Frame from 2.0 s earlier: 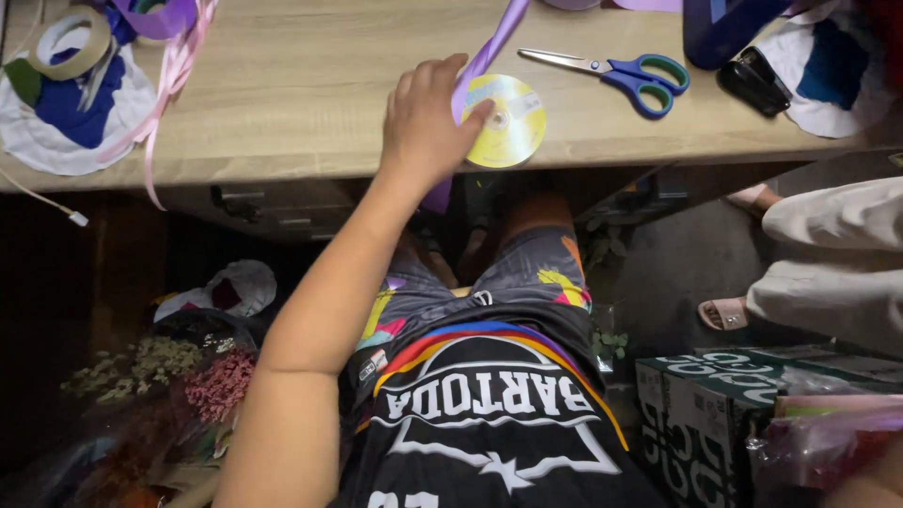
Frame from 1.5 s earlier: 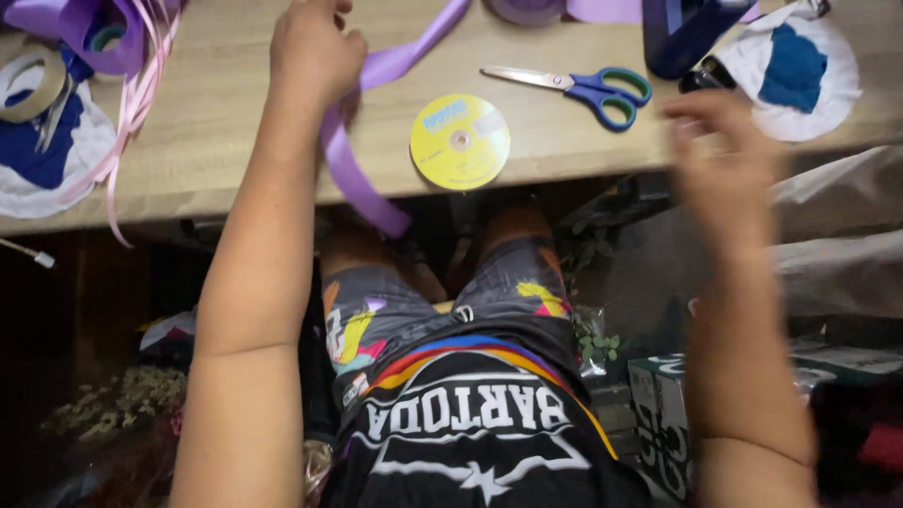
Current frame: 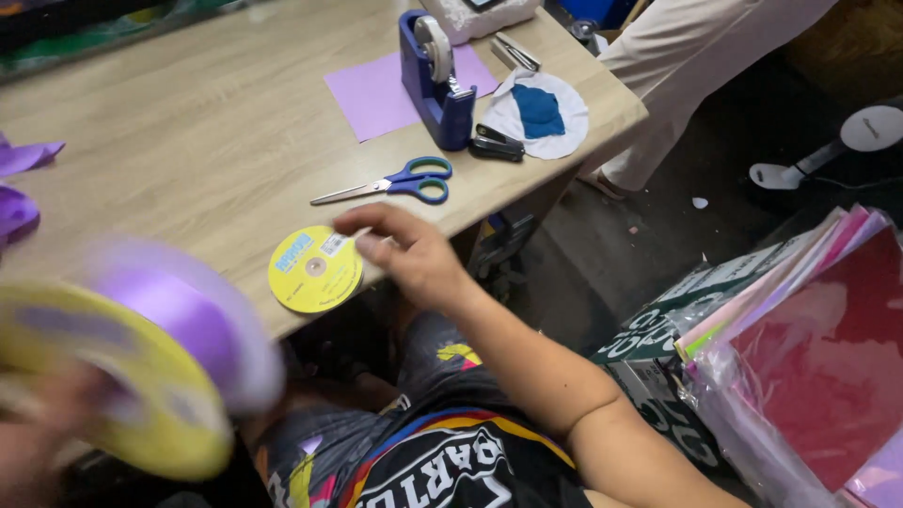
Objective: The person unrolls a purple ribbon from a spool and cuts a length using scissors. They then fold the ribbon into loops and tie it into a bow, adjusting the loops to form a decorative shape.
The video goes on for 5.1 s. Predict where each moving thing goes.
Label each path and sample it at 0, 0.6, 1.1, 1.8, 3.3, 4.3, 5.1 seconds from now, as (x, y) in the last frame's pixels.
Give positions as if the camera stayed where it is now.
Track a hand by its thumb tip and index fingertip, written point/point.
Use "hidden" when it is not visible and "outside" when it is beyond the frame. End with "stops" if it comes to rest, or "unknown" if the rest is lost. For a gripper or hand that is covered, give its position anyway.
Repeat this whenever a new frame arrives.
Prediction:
wide purple ribbon spool with yellow label: hidden (368, 429) (345, 429) (344, 438) (355, 387) (333, 388) (318, 406)
purple satin ribbon: hidden hidden hidden hidden hidden (378, 412) (349, 448)
right hand: (365, 241)/(341, 226) (366, 373)/(321, 389) (348, 397)/(354, 400) (392, 419)/(380, 419) (355, 398)/(359, 396) (380, 369)/(390, 360) (364, 376)/(385, 369)

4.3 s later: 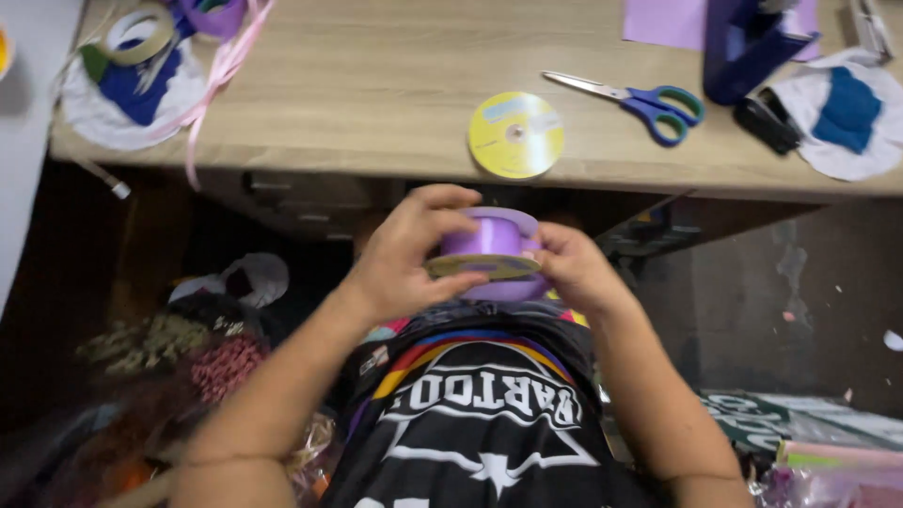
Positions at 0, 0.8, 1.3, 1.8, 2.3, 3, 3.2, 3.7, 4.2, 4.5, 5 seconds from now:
wide purple ribbon spool with yellow label: (484, 246) (470, 250) (484, 247) (487, 255) (486, 251) (474, 243) (423, 218) (401, 74) hidden hidden hidden
purple satin ribbon: (505, 291) (463, 305) (486, 310) (520, 316) (540, 314) (496, 316) (491, 252) (495, 214) (379, 199) (343, 145) (343, 145)
left hand: (485, 283)/(479, 229) (469, 283)/(475, 237) (479, 282)/(466, 234) (482, 291)/(473, 239) (478, 274)/(486, 226) (469, 265)/(463, 207) (424, 224)/(433, 141) (412, 68)/(401, 7) (452, 58)/(412, 10) (474, 146)/(466, 127) (436, 139)/(434, 143)
right hand: (519, 260)/(528, 259) (510, 254)/(528, 262) (523, 253)/(534, 264) (512, 257)/(517, 273) (514, 256)/(527, 269) (510, 246)/(501, 255) (524, 230)/(523, 245) (522, 211)/(523, 230) (450, 282)/(437, 259) (513, 170)/(531, 117) (525, 167)/(525, 133)

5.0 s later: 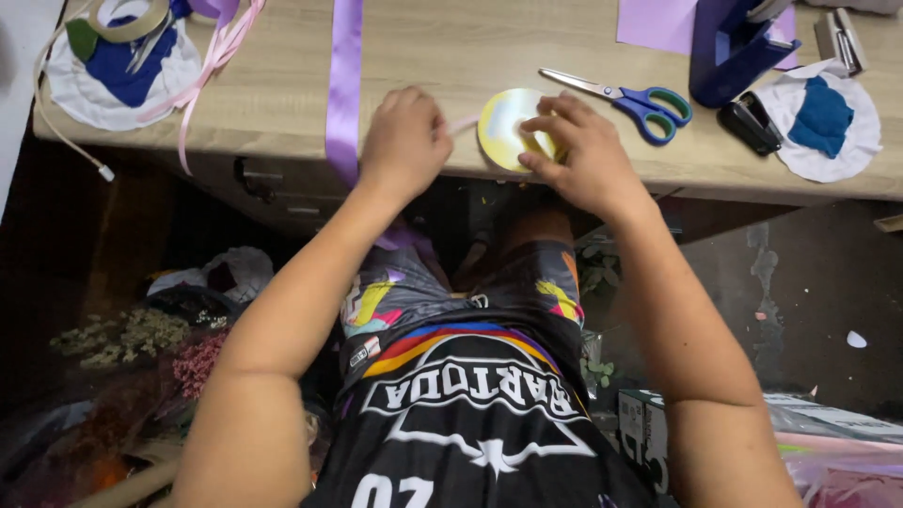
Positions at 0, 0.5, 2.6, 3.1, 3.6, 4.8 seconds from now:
purple satin ribbon: (343, 127) (343, 127) (363, 158) (370, 180) (450, 204) (467, 212)
thin pink ribbon spool with yellow label: (519, 130) (537, 85) (554, 79) stops
left hand: (437, 127)/(435, 131) (167, 303)/(179, 293) (326, 258)/(323, 251) (247, 327)/(245, 328) (438, 253)/(422, 202) (456, 253)/(443, 209)
right hand: (524, 158)/(525, 125) (549, 99)/(545, 77) unknown

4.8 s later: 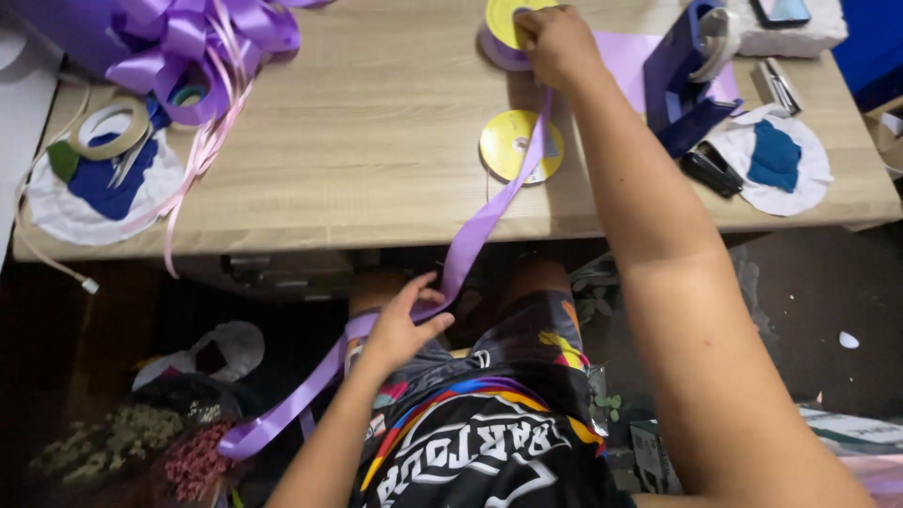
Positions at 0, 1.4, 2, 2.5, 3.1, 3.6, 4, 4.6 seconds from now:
wide purple ribbon spool with yellow label: (514, 28) (513, 22) (552, 75) stops
purple satin ribbon: (454, 275) (325, 283) (454, 337) (468, 366) (478, 379) (488, 406) (492, 393) (498, 387)
left hand: (449, 318)/(431, 274) (243, 373)/(253, 364) (426, 370)/(434, 364) (350, 387)/(352, 391) (439, 374)/(440, 374) (468, 408)/(467, 402) (386, 404)/(385, 405) (410, 403)/(410, 402)
right hand: (533, 39)/(530, 47) (522, 27)/(516, 15) (436, 371)/(406, 331) (580, 340)/(577, 338) (522, 390)/(517, 374) (511, 419)/(499, 395) (612, 371)/(595, 333) (587, 396)/(575, 350)

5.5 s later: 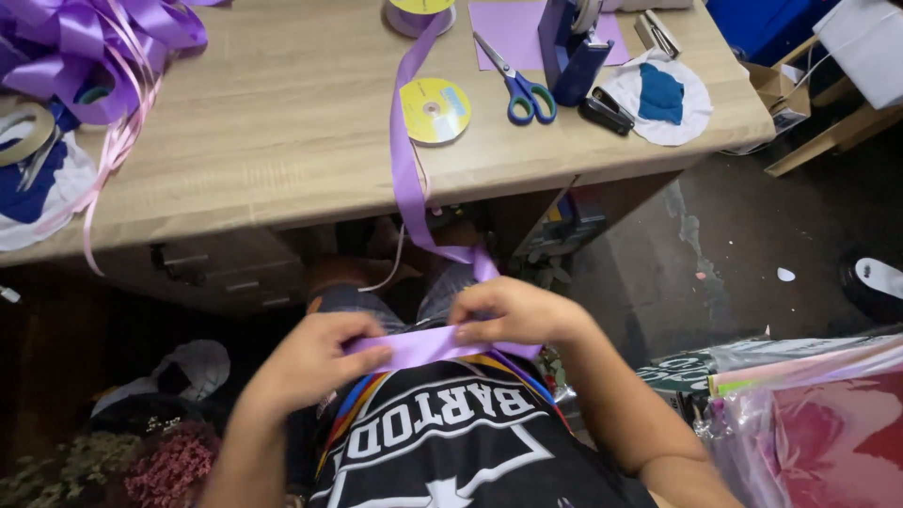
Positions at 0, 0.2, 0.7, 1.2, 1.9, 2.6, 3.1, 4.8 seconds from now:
purple satin ribbon: (420, 346) (423, 353) (421, 357) (416, 350) (409, 340) (432, 294) (427, 287) (363, 340)
blue and green handled scissors: (514, 78) (514, 78) (514, 78) (514, 78) (514, 78) (514, 78) (514, 78) (547, 96)
left hand: (386, 356)/(385, 351) (385, 360)/(384, 355) (407, 361)/(403, 357) (399, 359)/(397, 353) (406, 349)/(406, 340) (414, 302)/(401, 272) (418, 274)/(405, 244) (325, 283)/(329, 283)
right hand: (454, 341)/(453, 335) (458, 355)/(443, 336) (438, 369)/(425, 348) (440, 347)/(435, 336) (429, 349)/(424, 335) (422, 303)/(416, 294) (409, 261)/(409, 246) (549, 112)/(568, 108)

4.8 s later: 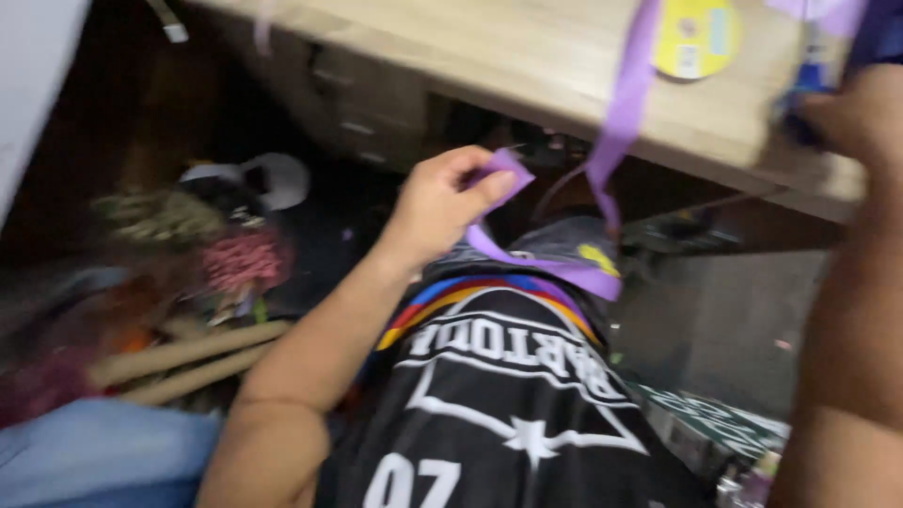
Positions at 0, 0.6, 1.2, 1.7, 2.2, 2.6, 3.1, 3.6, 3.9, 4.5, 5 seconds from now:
purple satin ribbon: (515, 254) (514, 258) (510, 262) (511, 261) (513, 262) (525, 257) (580, 211) (583, 211) (591, 213) (649, 180) (629, 179)
blue and green handled scissors: (810, 73) (573, 263) (566, 259) (565, 260) (562, 251) (741, 155) (836, 100) (863, 100) stops
left hand: (510, 175)/(510, 176) (529, 201)/(525, 203) (536, 211)/(529, 217) (535, 217)/(529, 222) (540, 223)/(530, 229) (539, 210)/(542, 214) (576, 182)/(575, 172) (550, 171)/(588, 143) (576, 182)/(598, 172) (599, 195)/(602, 186) (590, 177)/(581, 177)
right hand: (799, 94)/(826, 102) (581, 322)/(570, 290) (576, 315)/(566, 289) (574, 316)/(568, 294) (565, 304)/(562, 285) (723, 201)/(731, 194) (780, 127)/(782, 114) (592, 215)/(592, 218) (594, 215)/(594, 216) (646, 212)/(646, 208) (638, 197)/(640, 182)

